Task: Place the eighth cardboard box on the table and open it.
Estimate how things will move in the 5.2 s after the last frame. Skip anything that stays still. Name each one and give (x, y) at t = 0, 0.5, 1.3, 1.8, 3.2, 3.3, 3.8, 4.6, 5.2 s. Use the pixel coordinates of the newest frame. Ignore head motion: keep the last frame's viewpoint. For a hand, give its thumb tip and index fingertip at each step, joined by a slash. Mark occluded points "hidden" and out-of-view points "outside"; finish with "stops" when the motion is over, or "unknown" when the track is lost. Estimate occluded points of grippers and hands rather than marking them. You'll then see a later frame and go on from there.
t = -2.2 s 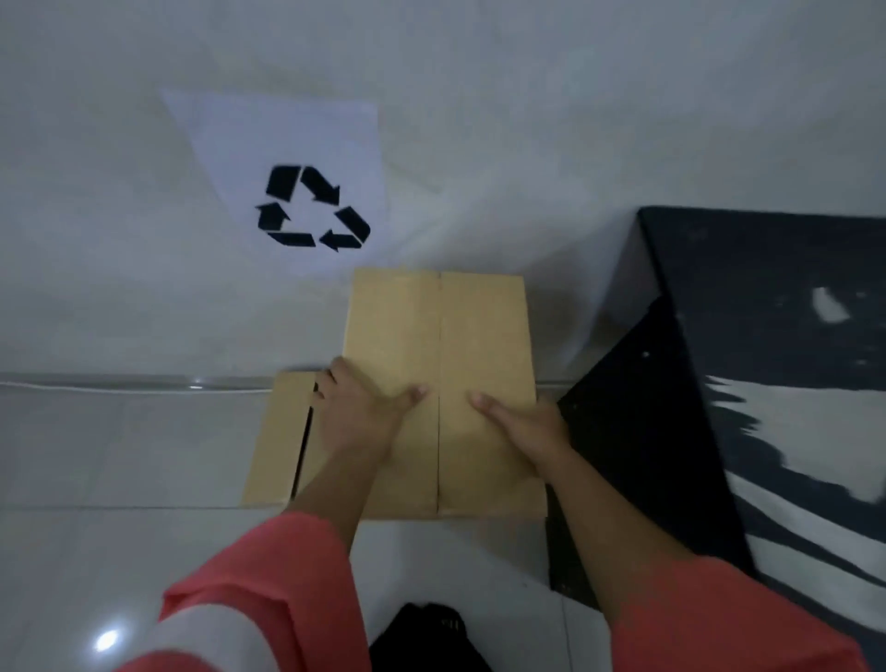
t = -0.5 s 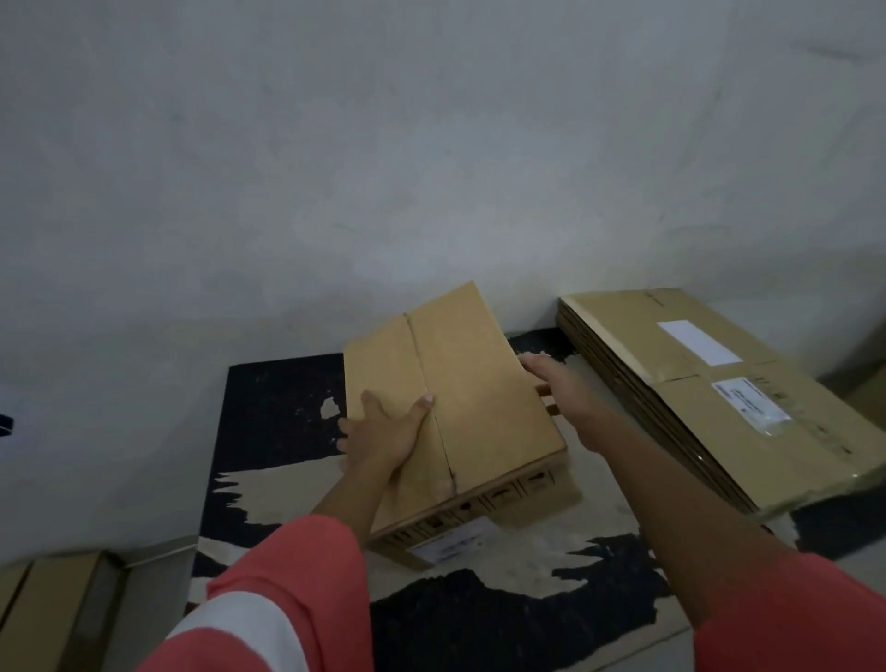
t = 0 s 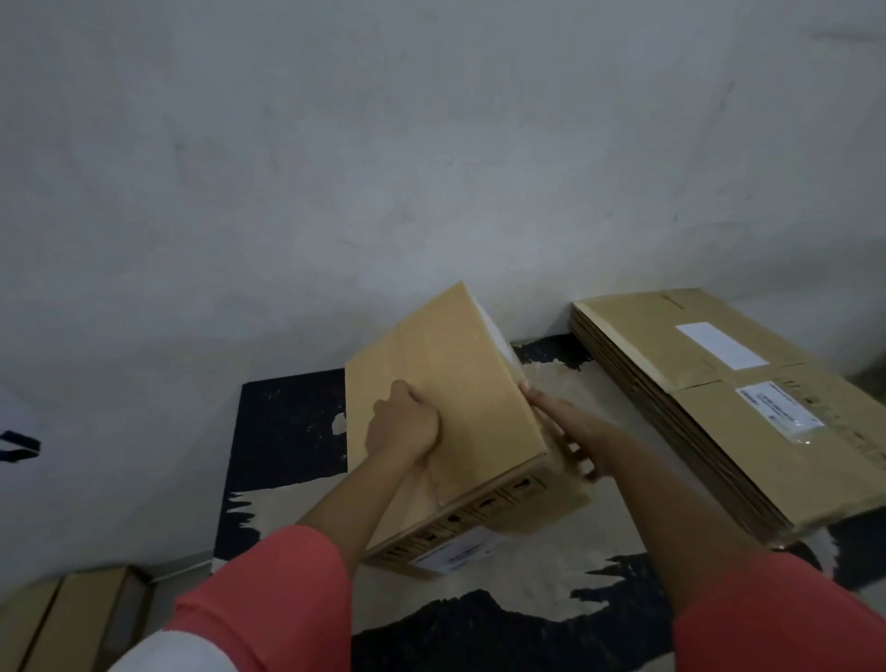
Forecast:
brown cardboard box with PICO logo: (457, 430) (475, 409) (405, 448) (395, 461) (410, 448) (404, 447) (388, 450) (391, 452) (403, 458)
blue utility knife: (544, 458) (544, 458) (544, 458) (544, 458) (432, 341) (410, 349) (389, 362) (404, 422) (469, 583)
left hand: (420, 394)/(416, 396) (401, 387)/(436, 387) (317, 518)/(326, 531) (391, 400)/(373, 364) (390, 398)/(367, 368) (381, 397)/(366, 369) (372, 395)/(363, 363) (372, 401)/(364, 371) (378, 401)/(363, 374)
right hand: (521, 384)/(537, 404) (521, 332)/(501, 334) (350, 488)/(365, 422) (402, 428)/(399, 416) (416, 324)/(426, 345) (396, 334)/(407, 351) (373, 344)/(386, 355) (387, 402)/(400, 399) (445, 548)/(459, 553)

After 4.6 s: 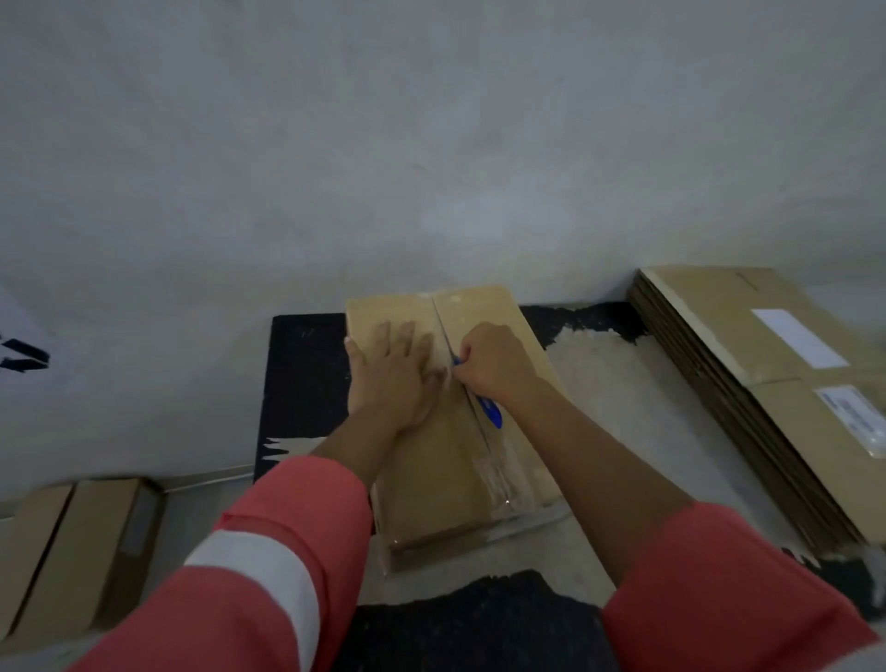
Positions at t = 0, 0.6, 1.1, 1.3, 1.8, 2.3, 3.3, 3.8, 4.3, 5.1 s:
brown cardboard box with PICO logo: (454, 423) (465, 429) (480, 441) (481, 441) (481, 439) (484, 442) (497, 435) (466, 404) (486, 377) (482, 394)
blue utility knife: (479, 395) (579, 612) (597, 592) (580, 599) (573, 592) (579, 580) (604, 418) (472, 290) (555, 297) (567, 431)
left hand: (439, 364)/(427, 326) (446, 365)/(426, 330) (467, 538)/(446, 412) (462, 527)/(443, 421) (459, 514)/(447, 415) (474, 478)/(436, 414) (521, 470)/(445, 398) (488, 478)/(439, 365) (400, 379)/(321, 294) (450, 317)/(396, 284)
right hand: (455, 367)/(474, 367) (535, 551)/(545, 555) (540, 569)/(544, 545) (522, 578)/(540, 564) (512, 566)/(529, 549) (513, 537)/(562, 577) (524, 408)/(575, 409) (444, 318)/(450, 266) (518, 319)/(549, 274) (530, 443)/(542, 427)

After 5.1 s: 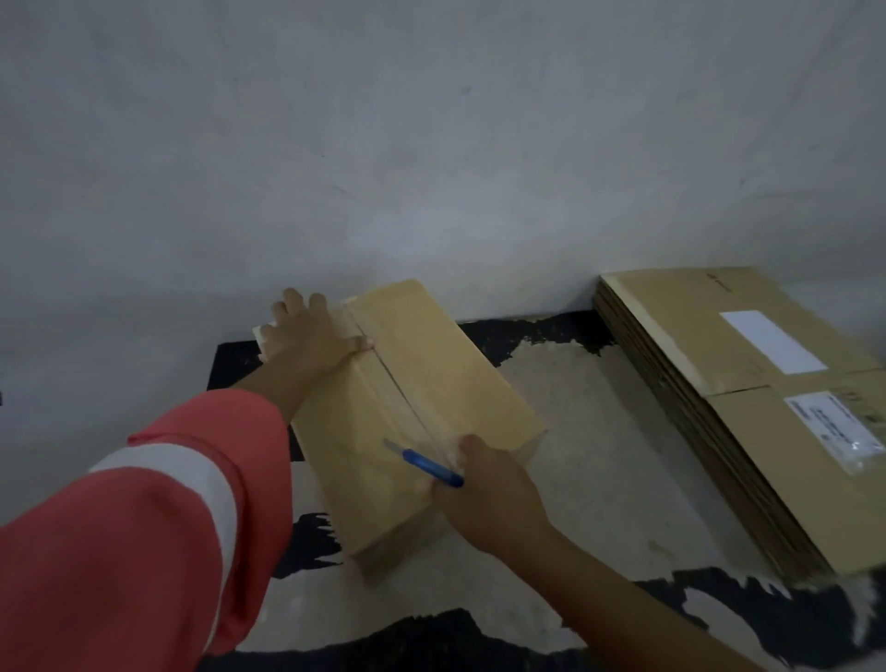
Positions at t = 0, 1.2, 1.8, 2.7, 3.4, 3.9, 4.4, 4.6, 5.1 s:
brown cardboard box with PICO logo: (397, 420) (397, 443) (396, 444) (402, 444) (396, 426) (400, 429) (421, 432) (401, 433) (395, 433)
blue utility knife: (432, 467) (464, 544) (460, 533) (566, 444) (550, 484) stops
left hand: (372, 340)/(319, 308) (389, 515)/(376, 421) (394, 512)/(381, 421) (411, 476)/(378, 414) (402, 477)/(385, 402) (400, 473)/(381, 397) (385, 400)/(347, 324) (283, 383)/(289, 296) (252, 441)/(245, 433)
right hand: (432, 474)/(451, 455) (444, 530)/(486, 552) (440, 521)/(484, 526) (565, 456)/(577, 463) (416, 361)/(439, 339) (404, 343)/(428, 329) (561, 328)/(557, 318) (570, 347)/(561, 335) (493, 383)/(505, 395)

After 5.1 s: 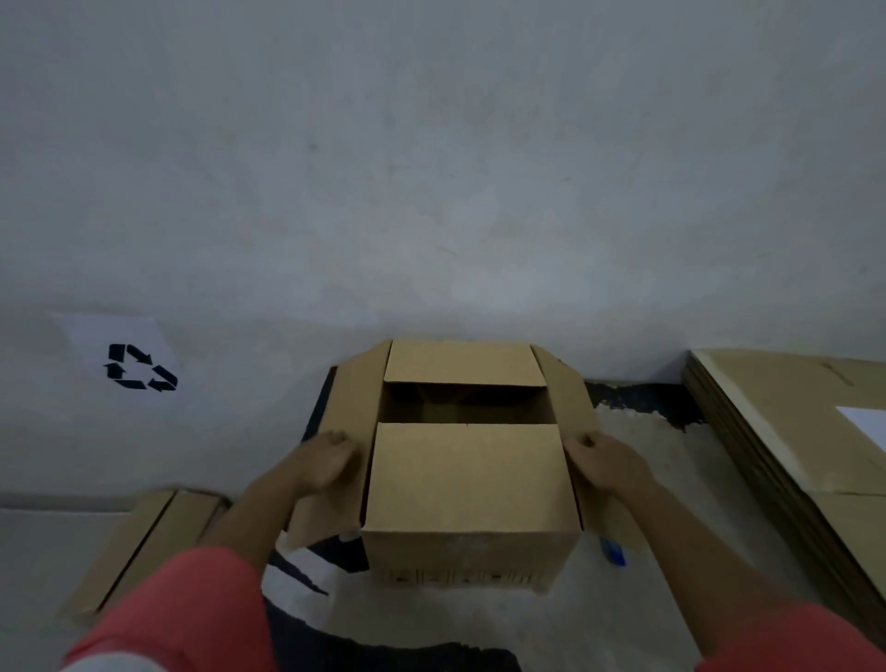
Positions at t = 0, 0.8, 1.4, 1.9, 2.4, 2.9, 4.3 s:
brown cardboard box with PICO logo: (468, 460) (463, 481) (456, 450) (465, 454) (455, 434) (496, 452) (462, 483)
left hand: (354, 441)/(346, 436) (386, 436)/(392, 367) (422, 372)/(395, 320) (468, 376)/(437, 339) (605, 364)/(618, 384) (430, 348)/(426, 346) (530, 353)/(440, 316)
right hand: (564, 430)/(575, 447) (553, 549)/(581, 432) (555, 532)/(573, 435) (627, 435)/(625, 439) (605, 365)/(563, 369) (620, 408)/(579, 436) (522, 344)/(515, 372)

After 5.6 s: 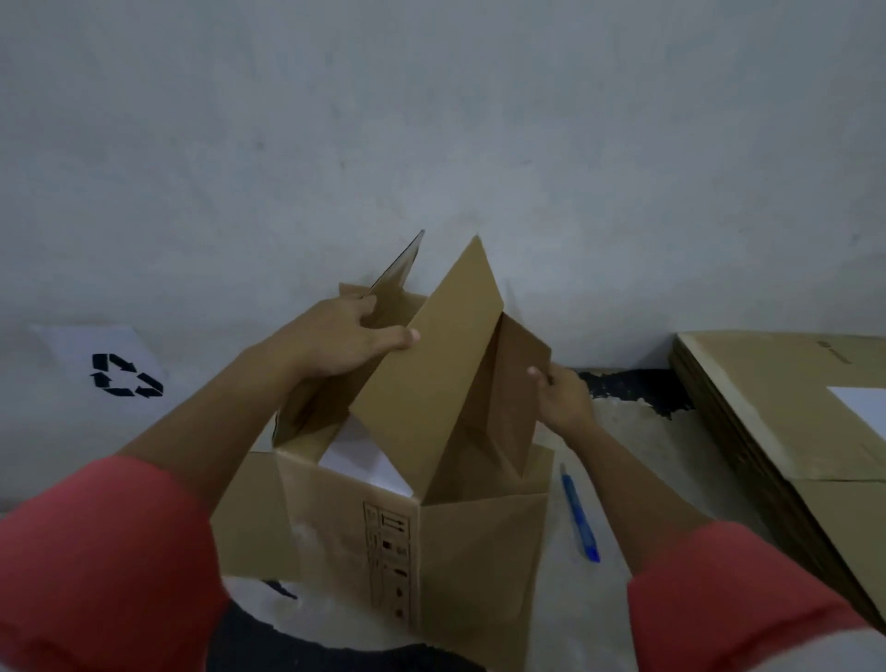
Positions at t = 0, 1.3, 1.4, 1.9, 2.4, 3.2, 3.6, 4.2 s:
brown cardboard box with PICO logo: (415, 464) (421, 480) (420, 481) (416, 490) (418, 504) (672, 555) outside outside
left hand: (420, 327)/(377, 291) (369, 481)/(333, 421) (366, 481)/(330, 422) (362, 480)/(298, 475) (362, 476)/(303, 466) (526, 439)/(448, 413) (728, 412)/(640, 384) (809, 430)/(726, 405)
right hand: (530, 362)/(525, 378) (491, 443)/(537, 408) (494, 441)/(537, 415) (483, 492)/(559, 469) (479, 491)/(552, 466) (709, 469)/(799, 431) outside outside

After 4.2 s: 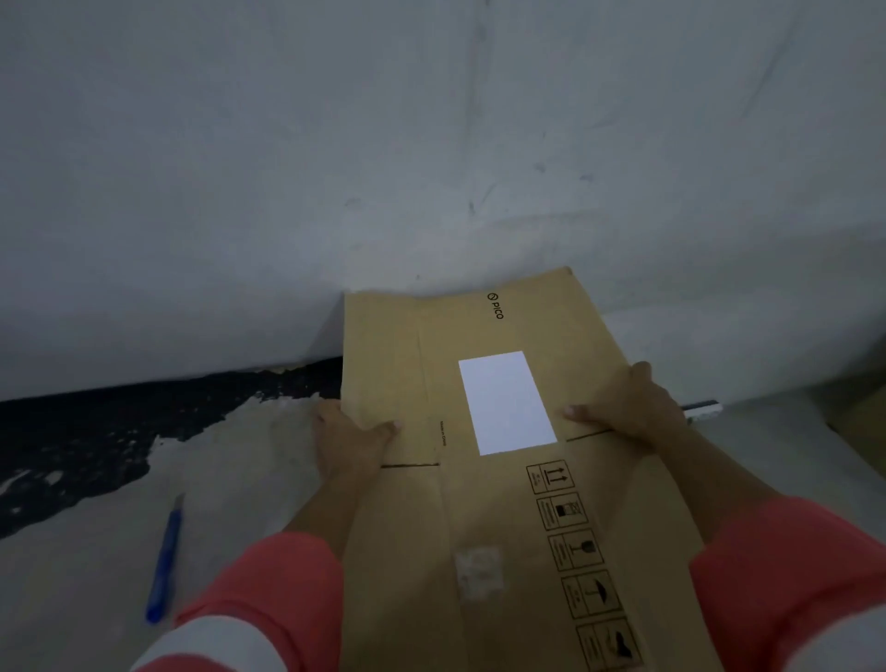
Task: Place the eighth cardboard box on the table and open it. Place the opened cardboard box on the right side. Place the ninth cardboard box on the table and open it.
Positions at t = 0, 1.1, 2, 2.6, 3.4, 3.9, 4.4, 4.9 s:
brown cardboard box with PICO logo: (505, 471) (536, 462) (323, 447) hidden hidden hidden hidden hidden
left hand: (401, 420)/(339, 402) (402, 429)/(334, 412) outside outside outside outside outside outside
right hand: (562, 410)/(630, 374) (558, 415)/(599, 361) outside/(94, 410) outside outside outside outside outside

